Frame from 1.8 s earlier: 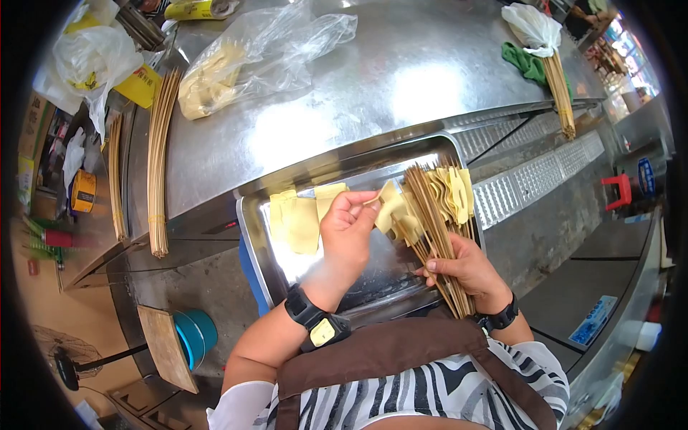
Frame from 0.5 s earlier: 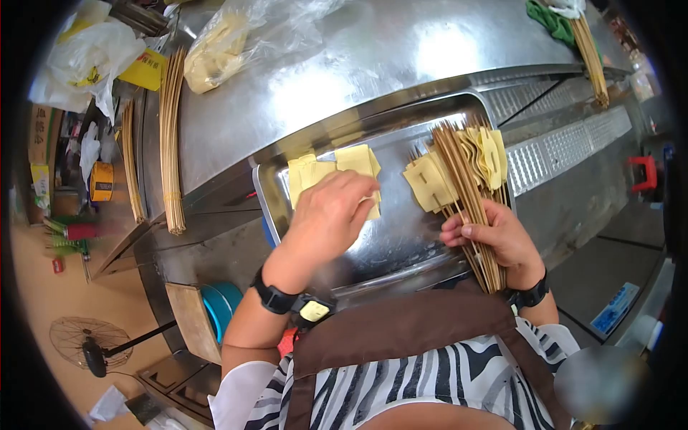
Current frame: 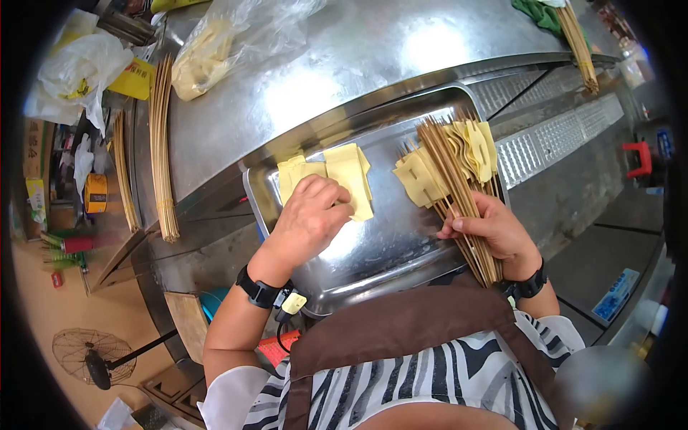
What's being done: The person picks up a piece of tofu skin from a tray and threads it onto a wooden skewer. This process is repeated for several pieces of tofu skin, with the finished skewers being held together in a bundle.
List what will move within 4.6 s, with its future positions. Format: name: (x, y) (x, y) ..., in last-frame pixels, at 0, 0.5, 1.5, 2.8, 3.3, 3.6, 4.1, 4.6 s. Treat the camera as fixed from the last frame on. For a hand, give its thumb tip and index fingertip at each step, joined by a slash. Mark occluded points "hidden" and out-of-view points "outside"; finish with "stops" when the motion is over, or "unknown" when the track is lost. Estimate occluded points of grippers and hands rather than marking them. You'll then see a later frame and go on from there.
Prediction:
yellow tofu skin piece: (354, 198) (342, 177) (354, 196) (378, 225) stops
yellow tofu skin piece: (342, 160) (342, 160) (342, 160) hidden hidden (391, 156) stops
left hand: (342, 220)/(348, 213) (320, 174)/(332, 173) (348, 204)/(350, 198) (365, 165)/(366, 160) (362, 167)/(361, 165) (374, 155)/(371, 150) (353, 228)/(363, 217) (350, 227)/(365, 218)

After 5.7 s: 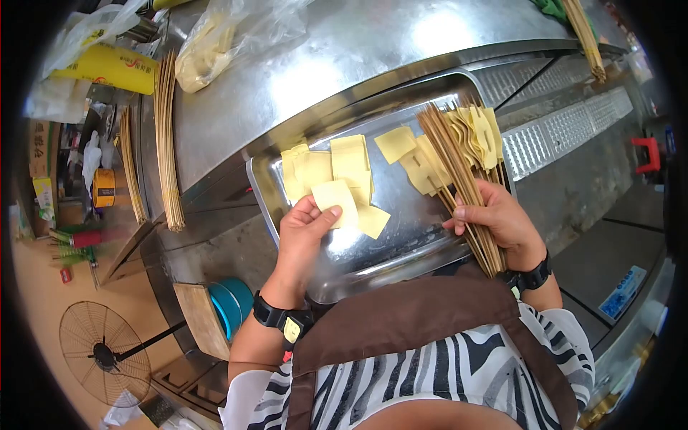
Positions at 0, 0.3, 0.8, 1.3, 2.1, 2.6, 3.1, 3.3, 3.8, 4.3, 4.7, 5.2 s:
yellow tofu skin piece: (334, 203) (354, 166) (379, 134) (352, 138) (372, 120) (377, 129) (392, 142) (404, 155) (397, 142) (400, 150) (416, 164) (418, 163)
left hand: (336, 207)/(337, 192) (356, 173)/(358, 156) (376, 135)/(385, 125) (350, 138)/(351, 125) (372, 136)/(372, 117) (377, 140)/(373, 118) (385, 138)/(383, 123) (396, 155)/(394, 139) (381, 138)/(381, 129) (402, 159)/(389, 138) (416, 168)/(413, 153) (418, 161)/(418, 154)

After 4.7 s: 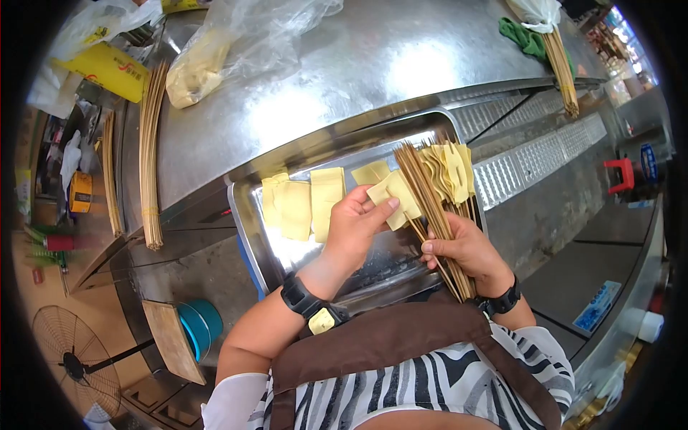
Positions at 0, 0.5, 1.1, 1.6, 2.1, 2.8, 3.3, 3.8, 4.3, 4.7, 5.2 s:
yellow tofu skin piece: (326, 218) (326, 218) (326, 218) (334, 221) (335, 223) (357, 179) (364, 158) (375, 173) (376, 174) (377, 178) (375, 172)
left hand: (394, 202)/(391, 187) (395, 194)/(394, 188) (323, 229)/(325, 208) (318, 225)/(319, 220) (320, 223)/(322, 217) (345, 174)/(341, 168) (350, 161)/(343, 146) (373, 191)/(350, 153) (369, 176)/(365, 158) (371, 184)/(365, 166) (365, 178)/(361, 163)

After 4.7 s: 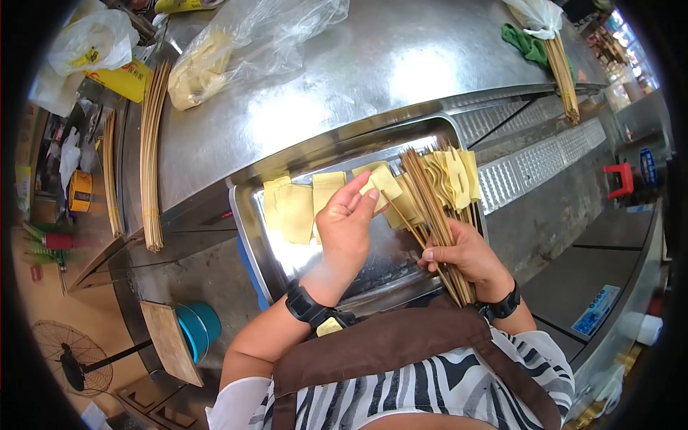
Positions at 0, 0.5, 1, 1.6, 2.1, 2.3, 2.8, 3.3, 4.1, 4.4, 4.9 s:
yellow tofu skin piece: (349, 255) (349, 255) (349, 255) (349, 255) (349, 255) (349, 255) (349, 255) (349, 255) (363, 194) (380, 176) (372, 173)
yellow tofu skin piece: (380, 184) (378, 177) (375, 177) (393, 200) (393, 203) (398, 202) stops
left hand: (374, 190)/(368, 172) (368, 184)/(364, 168) (370, 181)/(368, 170) (390, 206)/(377, 181) (394, 208)/(392, 194) (399, 203)/(400, 191) (361, 183)/(357, 171) (328, 247)/(324, 237) (356, 189)/(366, 179) (369, 173)/(382, 150) (360, 176)/(359, 165)
right hand: (426, 254)/(423, 234) (426, 253)/(423, 235) (426, 251)/(420, 234) (426, 249)/(422, 233) (428, 246)/(422, 233) (427, 246)/(423, 231) (436, 242)/(426, 231) (434, 247)/(432, 236) stops

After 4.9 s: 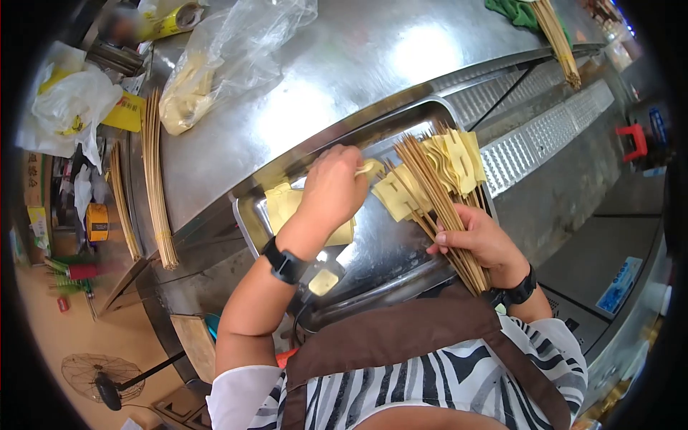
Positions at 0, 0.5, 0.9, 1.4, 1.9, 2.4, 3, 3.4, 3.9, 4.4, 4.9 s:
yellow tofu skin piece: (365, 170) (245, 147) (217, 140) (246, 123) (250, 128) (246, 127) (249, 127) (250, 126) (247, 114) (331, 162) (352, 159)
yellow tofu skin piece: (372, 167) (252, 141) (242, 124) (247, 125) (251, 130) (247, 129) (250, 129) (250, 129) (250, 124) (333, 165) (354, 162)
left hand: (355, 173)/(352, 163) (240, 148)/(244, 153) (205, 132)/(209, 126) (245, 123)/(242, 119) (243, 129)/(239, 124) (242, 126)/(238, 126) (239, 118)/(236, 120) (238, 124)/(224, 125) (240, 113)/(235, 109) (319, 158)/(324, 153) (344, 157)/(347, 149)

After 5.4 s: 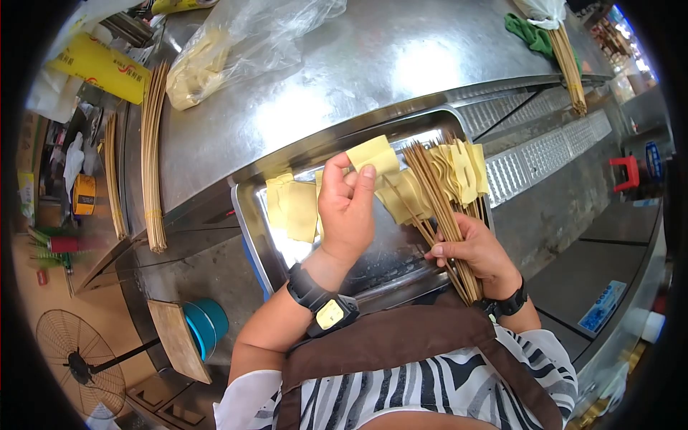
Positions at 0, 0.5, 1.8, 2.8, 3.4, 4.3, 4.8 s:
yellow tofu skin piece: (373, 160) (384, 169) (381, 175) (393, 188) (399, 195) (412, 195) (409, 186)
yellow tofu skin piece: (375, 162) (386, 171) (383, 177) (395, 190) (401, 196) (408, 191) (411, 188)
left hand: (369, 168)/(363, 153) (376, 171)/(374, 154) (369, 176)/(369, 165) (395, 195)/(383, 175) (401, 199)/(392, 184) (420, 190)/(416, 180) (397, 183)/(388, 176)

